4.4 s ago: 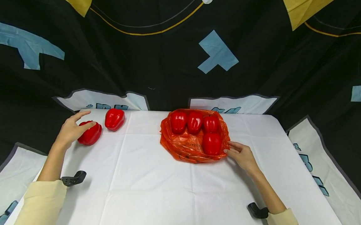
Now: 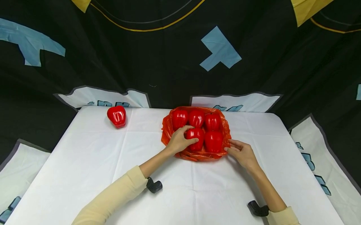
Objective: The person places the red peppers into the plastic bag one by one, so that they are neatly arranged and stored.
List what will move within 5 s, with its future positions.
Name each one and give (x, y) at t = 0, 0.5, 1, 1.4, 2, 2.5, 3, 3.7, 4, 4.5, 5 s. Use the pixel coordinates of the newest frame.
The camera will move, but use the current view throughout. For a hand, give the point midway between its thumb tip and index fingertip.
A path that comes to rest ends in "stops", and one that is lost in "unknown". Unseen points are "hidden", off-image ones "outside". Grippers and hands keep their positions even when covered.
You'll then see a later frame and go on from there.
red bell pepper: (117, 116) (117, 116) (117, 116) (117, 116) (117, 116) (117, 116) (117, 116) (140, 120) (159, 126) (175, 133) (178, 135)
left hand: (191, 133) (193, 133) (183, 125) (152, 111) (112, 108) (110, 112) (111, 112) (134, 116) (152, 123) (169, 129) (172, 131)

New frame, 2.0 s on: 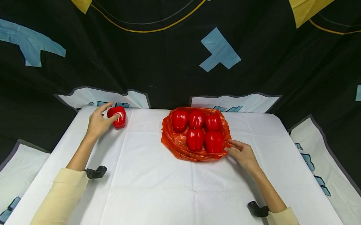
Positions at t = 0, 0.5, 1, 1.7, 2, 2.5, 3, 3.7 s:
red bell pepper: (117, 117) (117, 117) (117, 117) (140, 120) (159, 127) (174, 134) (177, 136) (178, 136)
left hand: (112, 108) (110, 113) (111, 113) (134, 117) (152, 123) (169, 129) (172, 131) (172, 133)

